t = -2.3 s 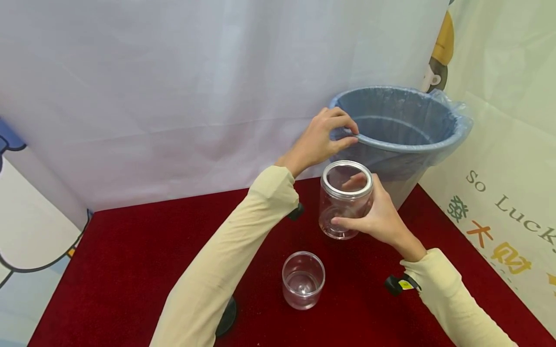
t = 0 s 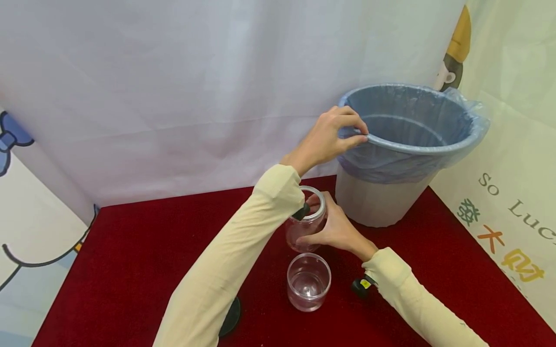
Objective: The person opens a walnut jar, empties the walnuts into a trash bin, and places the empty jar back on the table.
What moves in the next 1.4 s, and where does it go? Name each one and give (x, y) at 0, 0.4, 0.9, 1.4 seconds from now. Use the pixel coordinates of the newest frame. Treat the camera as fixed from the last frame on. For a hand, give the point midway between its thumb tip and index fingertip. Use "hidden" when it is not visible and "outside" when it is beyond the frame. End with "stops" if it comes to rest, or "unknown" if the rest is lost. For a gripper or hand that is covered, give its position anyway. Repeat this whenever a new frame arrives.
clear plastic jar with silver rim: (305, 220) (302, 224) (299, 228) (297, 231)
right hand: (299, 218) (295, 219) (294, 222) (292, 226)

